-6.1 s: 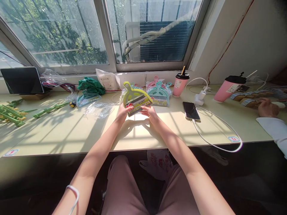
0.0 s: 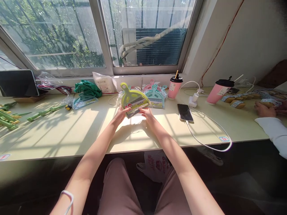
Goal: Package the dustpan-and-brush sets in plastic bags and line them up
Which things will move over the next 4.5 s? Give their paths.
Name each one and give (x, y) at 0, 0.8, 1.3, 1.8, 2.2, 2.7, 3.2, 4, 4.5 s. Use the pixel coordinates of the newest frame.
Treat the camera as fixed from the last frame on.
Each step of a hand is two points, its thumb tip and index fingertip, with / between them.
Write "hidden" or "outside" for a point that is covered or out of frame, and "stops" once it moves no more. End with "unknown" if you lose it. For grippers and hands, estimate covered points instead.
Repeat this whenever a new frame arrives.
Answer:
left hand: (132, 108)/(130, 101) (134, 111)/(131, 104) (130, 106)/(131, 101) (135, 112)/(132, 105) (134, 112)/(131, 106) (133, 112)/(130, 105) (132, 111)/(130, 104) (133, 111)/(131, 106) (127, 109)/(126, 105)

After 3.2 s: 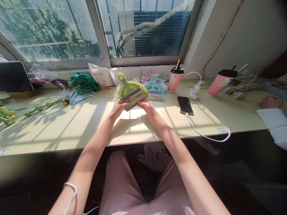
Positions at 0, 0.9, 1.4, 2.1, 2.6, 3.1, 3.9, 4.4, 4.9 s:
lime green dustpan-and-brush set: (132, 93) (133, 94) (128, 93) (127, 99) (129, 97) (137, 96) (136, 96) (136, 97) (130, 96)
left hand: (131, 104)/(129, 97) (132, 104)/(130, 99) (126, 102)/(124, 98) (124, 106)/(125, 102) (127, 109)/(128, 102) (131, 110)/(131, 98) (129, 100)/(130, 98) (130, 105)/(129, 101) unknown

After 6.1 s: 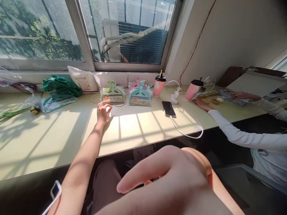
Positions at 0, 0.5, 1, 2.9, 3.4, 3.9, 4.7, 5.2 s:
teal dustpan-and-brush set: (140, 96) (140, 96) (140, 96) (140, 94) (117, 107) (114, 107) (116, 110) (116, 110)
left hand: (111, 108)/(112, 109) (110, 113)/(110, 112) (111, 112)/(111, 113) (115, 104)/(114, 104) (113, 104)/(112, 104) (107, 104)/(109, 104) (113, 106)/(111, 106) (111, 107)/(111, 106)

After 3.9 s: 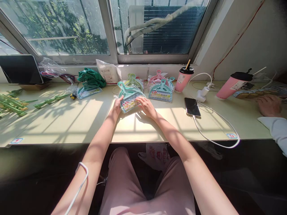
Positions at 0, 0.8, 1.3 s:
right hand: (140, 105)/(135, 101) (141, 106)/(138, 106) (140, 106)/(139, 107)

